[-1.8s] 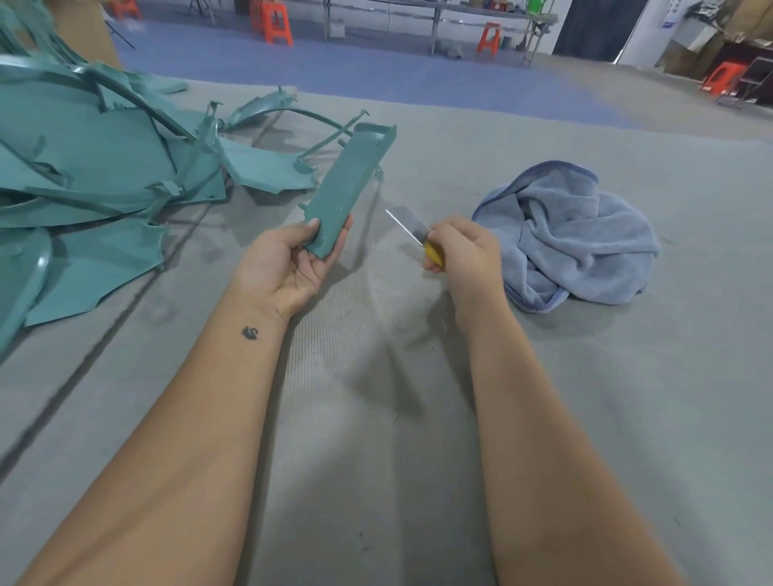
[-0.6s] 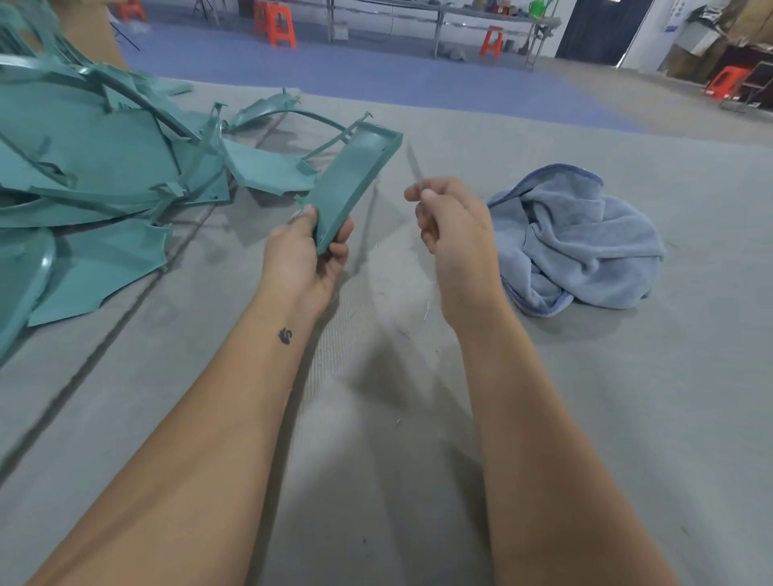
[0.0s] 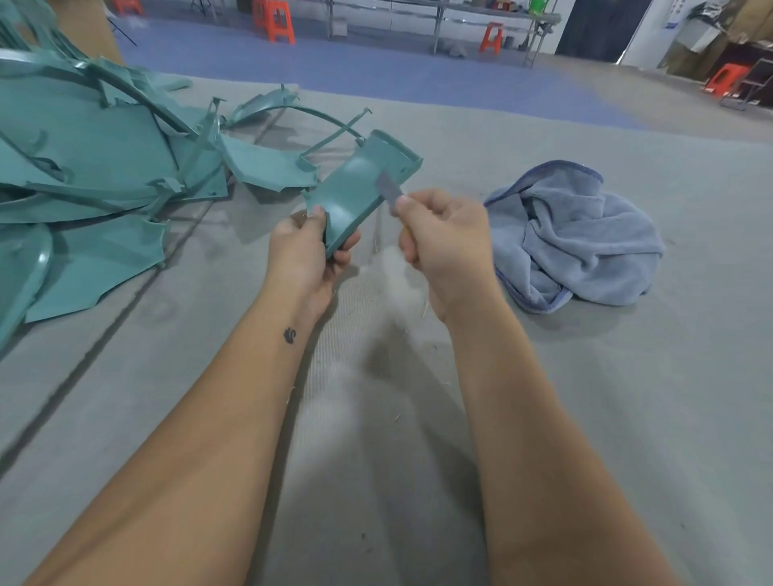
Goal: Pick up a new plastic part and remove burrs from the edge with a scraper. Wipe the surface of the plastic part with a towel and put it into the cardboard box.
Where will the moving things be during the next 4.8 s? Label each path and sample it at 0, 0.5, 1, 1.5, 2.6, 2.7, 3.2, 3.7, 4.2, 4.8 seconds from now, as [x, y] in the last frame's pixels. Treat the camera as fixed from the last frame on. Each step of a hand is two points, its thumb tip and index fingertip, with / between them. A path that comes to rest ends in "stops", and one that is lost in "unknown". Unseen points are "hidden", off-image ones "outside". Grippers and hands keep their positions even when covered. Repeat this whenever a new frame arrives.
teal plastic panel with curved arm: [360, 187] [373, 184] [367, 185] [363, 192] [365, 193] [367, 187] [370, 209] [365, 208] [367, 213] [335, 162]
yellow-handled scraper knife: [394, 197] [363, 228] [488, 204] [433, 176] [418, 195] [377, 219] [443, 225] [443, 274] [443, 274] hidden
blue-grey towel: [572, 236] [572, 236] [572, 236] [572, 236] [572, 236] [572, 236] [572, 236] [572, 236] [583, 246] [493, 240]
left hand: [316, 209]/[332, 210] [327, 210]/[338, 210] [321, 211]/[334, 210] [322, 214]/[338, 215] [315, 208]/[318, 206] [316, 209]/[319, 207] [323, 210]/[320, 206] [326, 205]/[320, 199] [330, 207]/[326, 199] [326, 204]/[313, 179]
right hand: [399, 204]/[394, 217] [375, 227]/[364, 246] [491, 203]/[483, 212] [444, 180]/[422, 202] [427, 201]/[417, 230] [389, 220]/[390, 254] [458, 229]/[460, 263] [538, 241]/[627, 177] [529, 221]/[525, 217] [370, 240]/[369, 264]

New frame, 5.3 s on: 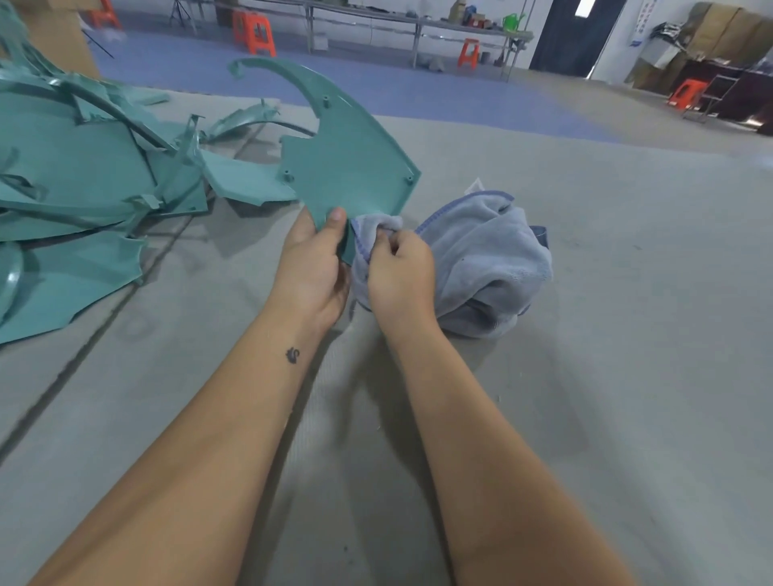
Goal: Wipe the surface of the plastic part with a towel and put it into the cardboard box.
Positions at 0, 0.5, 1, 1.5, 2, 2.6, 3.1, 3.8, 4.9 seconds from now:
teal plastic panel with curved arm: [348, 167] [378, 191] [385, 199] [339, 169] [313, 176] [328, 187] [316, 200] [339, 191] [334, 281]
blue-grey towel: [471, 260] [493, 263] [497, 253] [456, 256] [444, 254] [462, 255] [452, 262] [455, 260] [467, 272]
left hand: [339, 213]/[349, 190] [360, 230]/[372, 204] [366, 234]/[362, 211] [273, 191]/[346, 195] [293, 205]/[337, 200] [313, 216]/[346, 217] [289, 213]/[338, 226] [304, 207]/[336, 217] [317, 225]/[342, 234]
right hand: [381, 230]/[377, 259] [444, 217]/[425, 251] [430, 202]/[409, 206] [347, 236]/[341, 216] [307, 254]/[317, 207] [345, 232]/[366, 192] [322, 252]/[318, 222] [322, 254]/[305, 244] [342, 240]/[343, 267]

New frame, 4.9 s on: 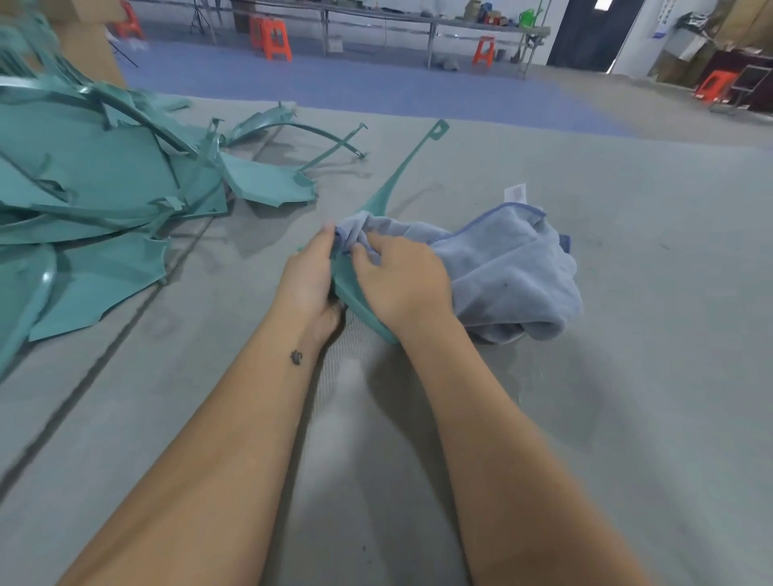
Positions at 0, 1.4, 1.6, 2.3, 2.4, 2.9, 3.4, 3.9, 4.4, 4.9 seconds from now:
teal plastic panel with curved arm: [350, 280] [358, 263] [357, 255] [381, 205] [389, 220] [355, 219] [395, 190] [362, 198] [360, 191] [369, 226]
blue-grey towel: [486, 271] [513, 271] [535, 272] [512, 257] [514, 260] [508, 264] [525, 269] [517, 271] [515, 268] [538, 269]
left hand: [334, 225]/[358, 234] [322, 229]/[341, 231] [312, 213]/[330, 213] [405, 199]/[410, 186] [412, 205]/[413, 179] [376, 261]/[400, 233] [383, 282]/[408, 198] [402, 251]/[400, 227] [392, 252]/[397, 225] [378, 293]/[394, 253]
right hand: [359, 239]/[360, 266] [417, 240]/[416, 259] [493, 218]/[478, 236] [417, 195]/[391, 171] [412, 206]/[414, 165] [400, 202]/[395, 236] [463, 216]/[456, 229] [435, 197]/[423, 228] [443, 198]/[432, 231] [468, 187]/[451, 229]

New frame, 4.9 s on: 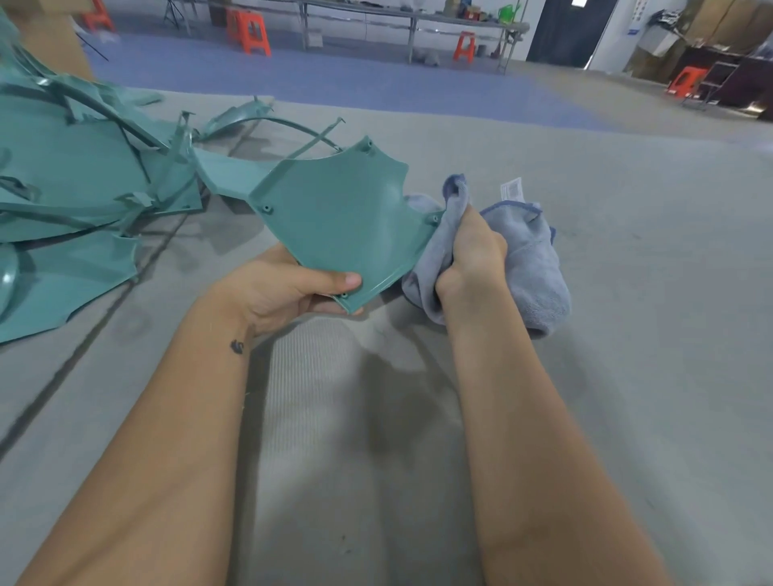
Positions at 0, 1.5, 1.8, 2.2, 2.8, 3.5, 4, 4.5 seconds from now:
teal plastic panel with curved arm: [344, 220] [315, 188] [321, 201] [326, 184] [285, 204] [300, 199] [376, 221] [367, 252]
blue-grey towel: [512, 260] [482, 264] [484, 265] [466, 261] [452, 266] [577, 244] [583, 259] [583, 259]
left hand: [354, 287]/[370, 247] [346, 238]/[374, 227] [246, 181]/[356, 178] [258, 183]/[363, 210] [250, 192]/[296, 185] [281, 188]/[310, 179] [368, 286]/[374, 212] [299, 208]/[295, 197]
right hand: [443, 180]/[427, 222] [342, 239]/[323, 230] [353, 243]/[364, 252] [320, 244]/[297, 240] [421, 245]/[420, 265] [478, 246]/[481, 234] [379, 210]/[360, 213] [421, 242]/[397, 226]

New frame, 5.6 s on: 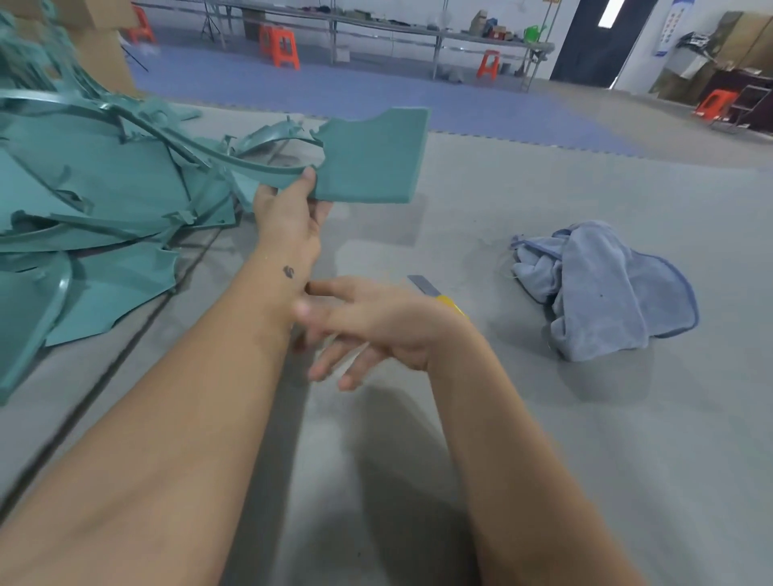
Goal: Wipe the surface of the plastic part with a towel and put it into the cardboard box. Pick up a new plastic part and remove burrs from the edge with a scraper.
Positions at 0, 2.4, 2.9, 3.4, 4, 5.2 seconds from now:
teal plastic panel with curved arm: [246, 187] [246, 187] [246, 187] [246, 187] [292, 195] [447, 242]
right hand: [291, 312]/[293, 312] outside [390, 256]/[373, 242] [317, 272]/[316, 254] [329, 264]/[327, 249] [506, 218]/[520, 229]

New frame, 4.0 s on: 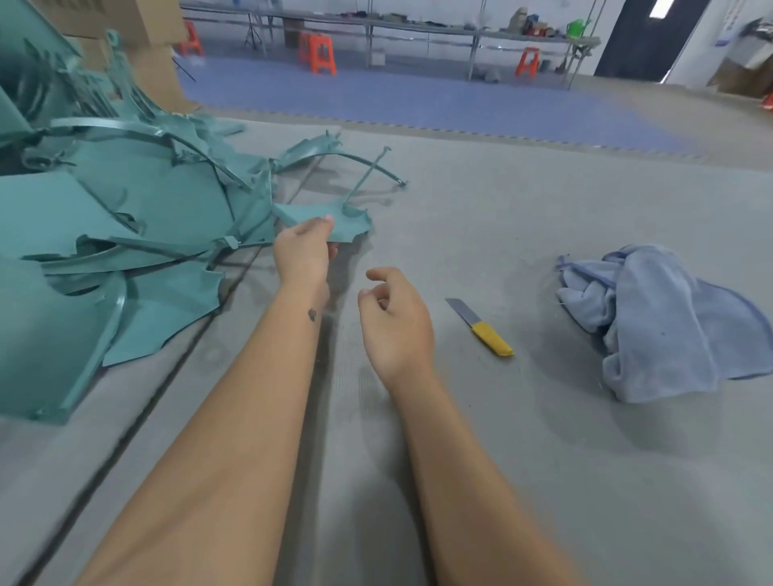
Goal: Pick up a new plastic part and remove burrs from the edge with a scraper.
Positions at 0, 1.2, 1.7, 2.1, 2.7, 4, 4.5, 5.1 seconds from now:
teal plastic panel with curved arm: [331, 221] [491, 273] [451, 311] [395, 258] [460, 258] [429, 239] [359, 209] [366, 219]
yellow-handled scraper knife: [479, 327] [479, 327] [479, 327] [479, 327] [479, 327] [479, 327] [456, 308] [401, 276]
left hand: [328, 222]/[330, 223] [329, 237]/[274, 223] [334, 259]/[276, 224] [286, 252]/[273, 229] [375, 286]/[391, 274] [384, 323]/[398, 333] [361, 272]/[373, 285] [363, 285]/[381, 289]
right hand: [366, 289]/[364, 273] [555, 246]/[569, 256] [526, 253]/[507, 269] [380, 287]/[384, 251] [457, 279]/[464, 278] [492, 276]/[477, 285] [473, 327]/[479, 329] [407, 280]/[402, 289]

